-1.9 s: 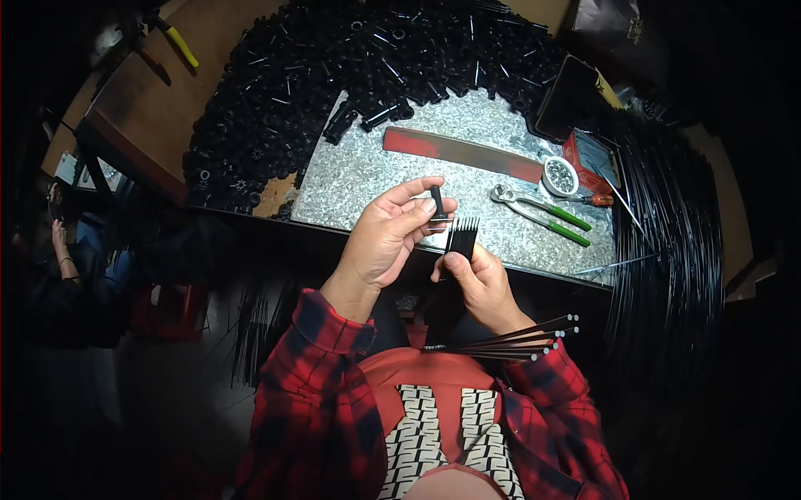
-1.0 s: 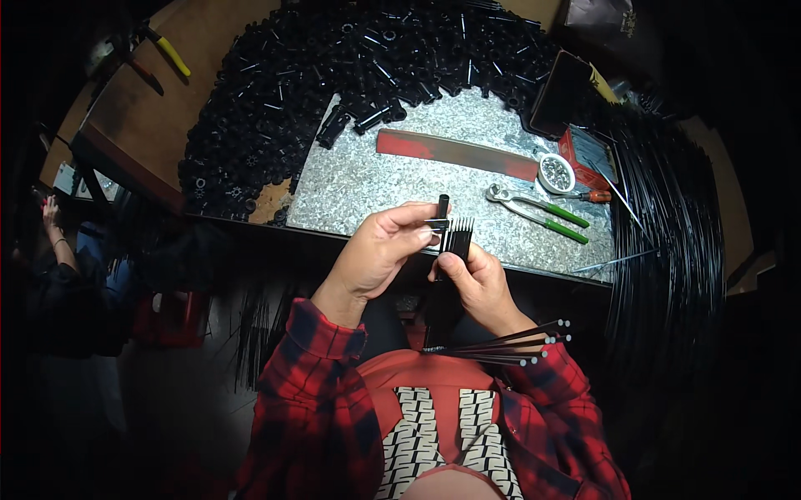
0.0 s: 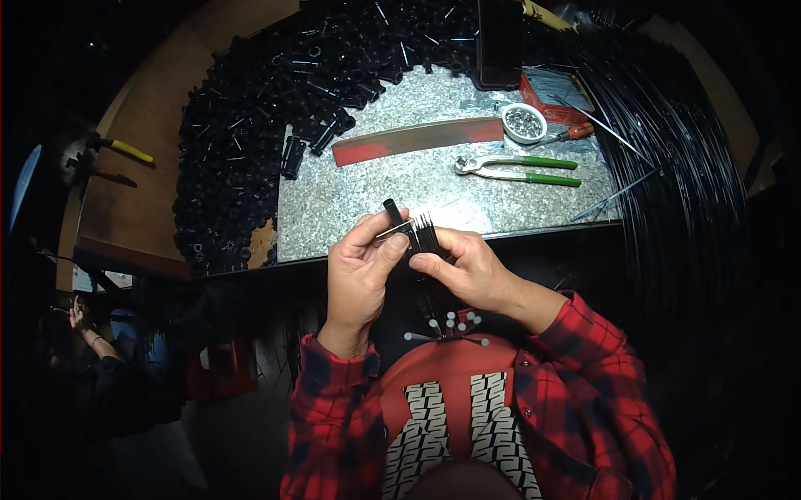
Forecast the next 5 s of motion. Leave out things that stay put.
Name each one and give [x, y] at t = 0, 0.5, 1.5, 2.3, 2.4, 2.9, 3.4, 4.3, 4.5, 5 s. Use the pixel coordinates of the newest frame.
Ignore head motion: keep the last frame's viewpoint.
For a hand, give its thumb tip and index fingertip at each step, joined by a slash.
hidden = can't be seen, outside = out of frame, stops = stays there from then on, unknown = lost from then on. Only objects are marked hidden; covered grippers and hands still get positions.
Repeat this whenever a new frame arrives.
bundle of black umbrella ribs: [425, 260] [428, 270] [425, 272] [419, 270] [422, 270] [434, 271] [441, 253] [415, 255] [414, 254] [425, 248]
small black notched umbrella cap: [396, 216] [397, 224] [390, 220] [386, 219] [386, 219] [404, 214] [427, 211] [406, 207] [406, 207] [415, 204]
black plastic umbrella runner tube: [324, 136] [324, 136] [324, 136] [324, 136] [324, 136] [324, 136] [324, 136] [327, 139] [333, 135] [399, 131]
left hand: [402, 238]/[404, 213] [398, 246]/[407, 222] [385, 241]/[399, 223] [371, 235]/[402, 222] [370, 235]/[403, 221] [392, 231]/[421, 211] [415, 227]/[446, 212] [390, 225]/[421, 204] [391, 226]/[422, 204] [402, 223]/[427, 199]
right hand: [413, 262]/[421, 260] [411, 273]/[427, 267] [409, 270]/[407, 265] [409, 266]/[415, 275] [411, 260]/[417, 272] [422, 248]/[430, 263] [443, 249]/[450, 250] [352, 124]/[344, 117] [348, 125]/[339, 119] [417, 125]/[411, 120]

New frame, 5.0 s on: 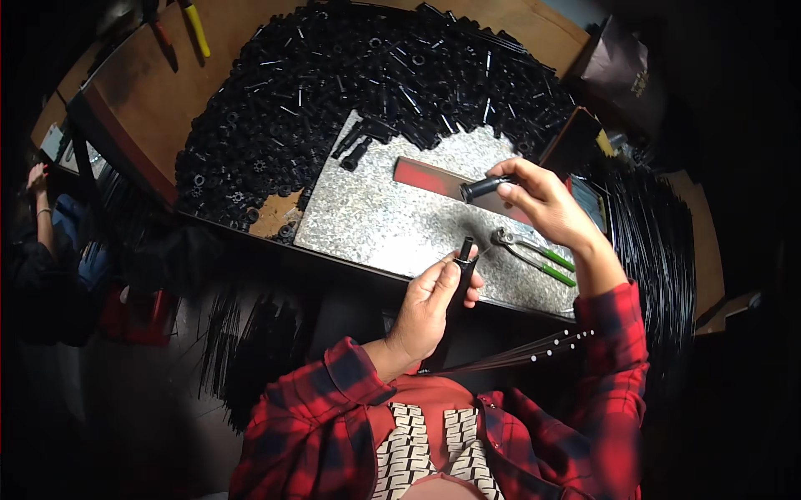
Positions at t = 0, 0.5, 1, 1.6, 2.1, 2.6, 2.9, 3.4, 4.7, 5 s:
bundle of black umbrella ribs: [458, 294] [469, 303] [470, 307] [470, 307] [461, 307] [454, 310] [452, 313] [443, 303] [422, 308] [427, 310]
black plastic umbrella runner tube: [484, 186] [495, 243] [484, 248] [484, 245] [481, 241] [472, 241] [465, 240] [442, 230] [406, 225] [415, 227]
left hand: [452, 265]/[473, 252] [466, 271]/[489, 276] [469, 276]/[489, 272] [468, 273]/[489, 281] [457, 269]/[483, 270] [453, 270]/[479, 272] [448, 271]/[476, 267] [426, 260]/[454, 262] [413, 261]/[436, 245] [411, 262]/[429, 243]
right hand: [498, 189]/[492, 180] [507, 240]/[493, 215] [492, 243]/[477, 213] [487, 243]/[476, 212] [481, 249]/[477, 207] [468, 286]/[471, 262] [466, 288]/[471, 269] [449, 283]/[449, 269] [433, 276]/[422, 295] [431, 286]/[424, 301]

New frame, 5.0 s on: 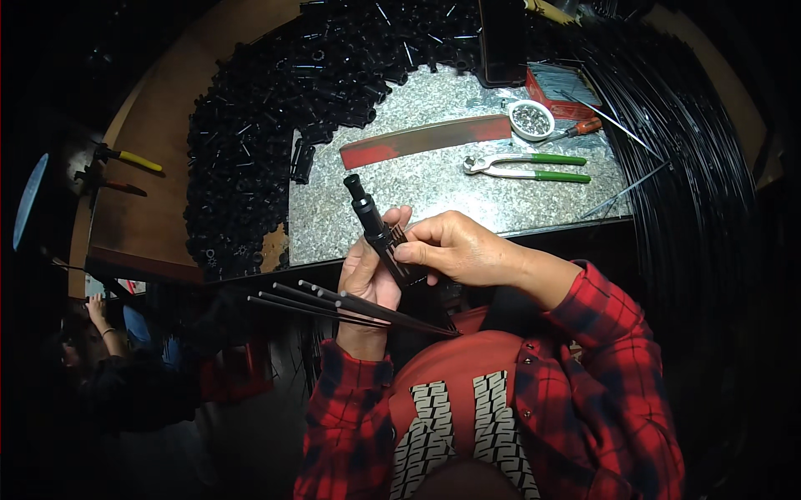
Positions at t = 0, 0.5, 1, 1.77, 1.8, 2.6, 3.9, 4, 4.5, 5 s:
bundle of black umbrella ribs: [408, 278] [397, 270] [370, 263] [298, 272] [299, 272] [312, 255] [303, 281] [303, 283] [318, 282] [284, 280]
black plastic umbrella runner tube: [364, 206] [349, 215] [326, 196] [293, 242] [293, 243] [296, 228] [276, 266] [277, 267] [296, 272] [256, 272]
left hand: [369, 241]/[387, 214] [363, 248]/[398, 210] [312, 244]/[323, 216] [320, 258]/[300, 247] [320, 258]/[300, 249] [337, 248]/[287, 225] [326, 266]/[304, 257] [326, 269]/[303, 260] [341, 273]/[321, 261] [314, 266]/[309, 264]
right hand: [396, 255]/[405, 270] [389, 250]/[400, 264] [363, 242]/[386, 247] [336, 279]/[362, 272] [336, 280]/[362, 272] [330, 255]/[357, 251] [335, 282]/[347, 273] [336, 286]/[346, 274] [349, 285]/[354, 268] [524, 180]/[533, 167]

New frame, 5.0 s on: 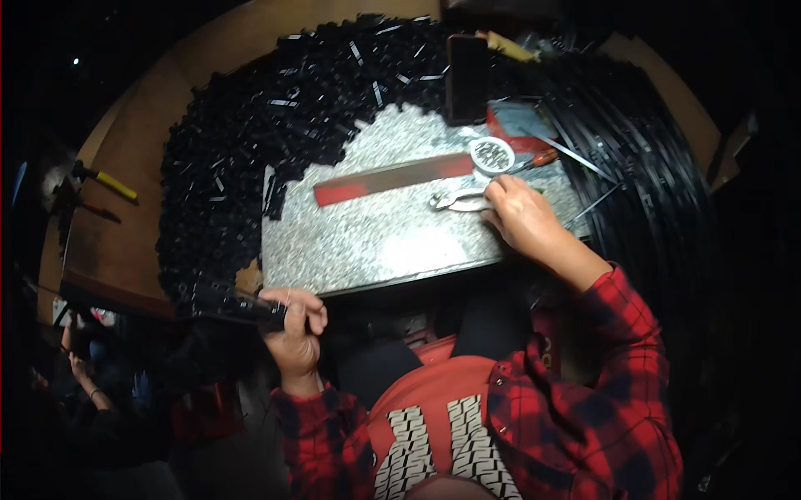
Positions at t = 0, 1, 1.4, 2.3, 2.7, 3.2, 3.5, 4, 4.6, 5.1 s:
bundle of black umbrella ribs: [265, 314] [292, 319] [318, 328] [340, 324] [334, 320] [331, 319] [330, 312] [335, 315] [328, 319] [351, 322]
black plastic umbrella runner tube: [238, 305] [277, 315] [295, 319] [329, 313] [324, 309] [321, 308] [320, 302] [324, 304] [313, 306] [345, 312]
green-handled pincers: [486, 200] [423, 246] [431, 266] [431, 349] [422, 347] [425, 345] [417, 309] [424, 309] [436, 303] [444, 307]
left hand: [294, 300]/[289, 298] [334, 303]/[327, 310] [361, 356]/[327, 291] [387, 352]/[371, 313] [383, 348]/[364, 311] [375, 354]/[363, 308] [384, 328]/[358, 302] [375, 345]/[357, 283] [359, 352]/[349, 285] [407, 341]/[361, 306]
right hand: [486, 212]/[494, 201] [429, 277]/[452, 259] [463, 253]/[470, 237] [467, 383]/[453, 373] [447, 346]/[456, 366] [454, 338]/[465, 364] [450, 328]/[432, 284] [452, 328]/[449, 313] [479, 307]/[479, 284] [479, 300]/[495, 281]

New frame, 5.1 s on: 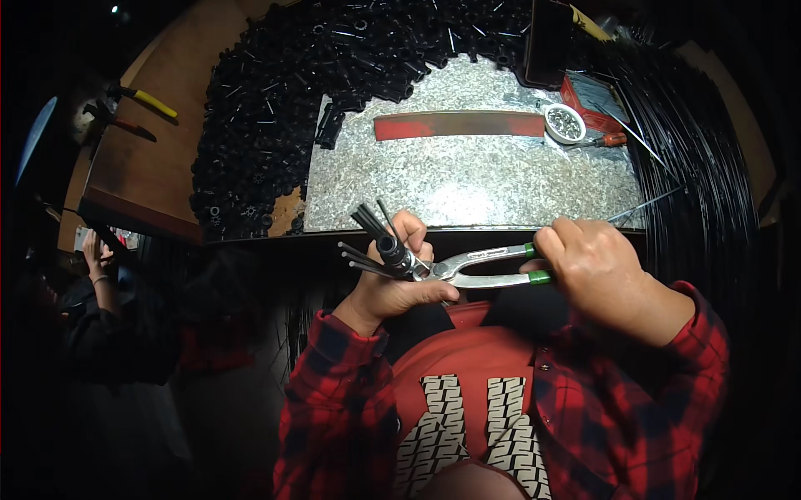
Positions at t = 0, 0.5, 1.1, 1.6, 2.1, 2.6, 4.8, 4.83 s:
bundle of black umbrella ribs: [398, 265] [373, 258] [380, 261] [355, 249] [362, 261] [372, 259] [403, 270] [402, 270]
black plastic umbrella runner tube: [393, 252] [357, 248] [369, 254] [336, 239] [342, 251] [363, 247] [405, 263] [403, 262]
green-handled pincers: [501, 266] [476, 282] [477, 285] [490, 246] [504, 221] [488, 237] [478, 277] [477, 276]
left hand: [456, 296]/[411, 250] [420, 291]/[386, 237] [441, 289]/[393, 247] [358, 276]/[374, 239] [379, 289]/[383, 257] [416, 279]/[391, 248] [449, 314]/[439, 265] [447, 314]/[438, 265]
right hand: [537, 267]/[557, 250] [501, 309]/[504, 291] [514, 312]/[513, 297] [516, 286]/[534, 260] [550, 217]/[556, 197] [546, 227]/[548, 220] [542, 297]/[502, 263] [539, 298]/[502, 267]

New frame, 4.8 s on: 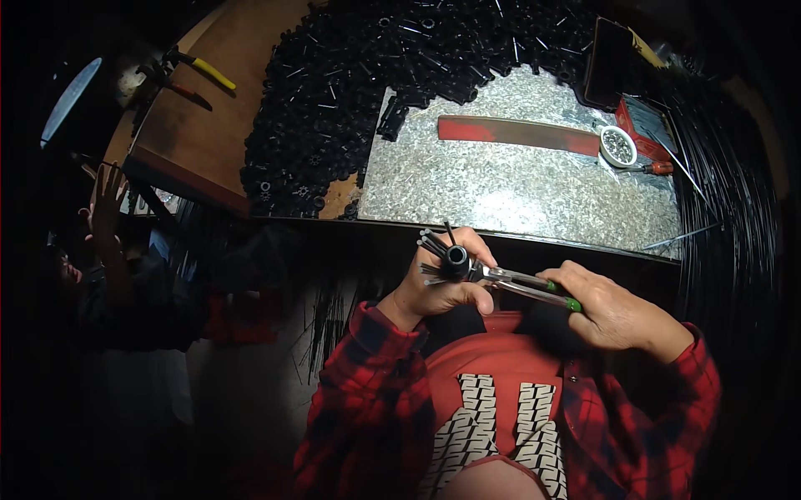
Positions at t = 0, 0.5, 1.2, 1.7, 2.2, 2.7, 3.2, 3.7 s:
bundle of black umbrella ribs: [456, 267] [453, 260] [442, 262] [434, 268] [442, 268] [457, 261] [467, 265] [469, 264]
black plastic umbrella runner tube: [458, 260] [447, 252] [443, 254] [431, 261] [442, 260] [457, 254] [470, 255] [475, 252]
green-handled pincers: [523, 284] [518, 282] [605, 171] [591, 127] [593, 119] [559, 173] [535, 232] [544, 220]
left hand: [494, 316]/[491, 267] [486, 298]/[479, 250] [494, 297]/[473, 218] [489, 297]/[463, 221] [495, 296]/[469, 224] [509, 291]/[478, 218] [513, 296]/[487, 216] [508, 300]/[488, 222]
right hand: [578, 313]/[548, 277] [542, 309]/[547, 294] [620, 197]/[624, 194] [615, 147]/[617, 143] [615, 142]/[617, 137] [536, 213]/[534, 221] [495, 270]/[495, 257] [498, 265]/[495, 264]

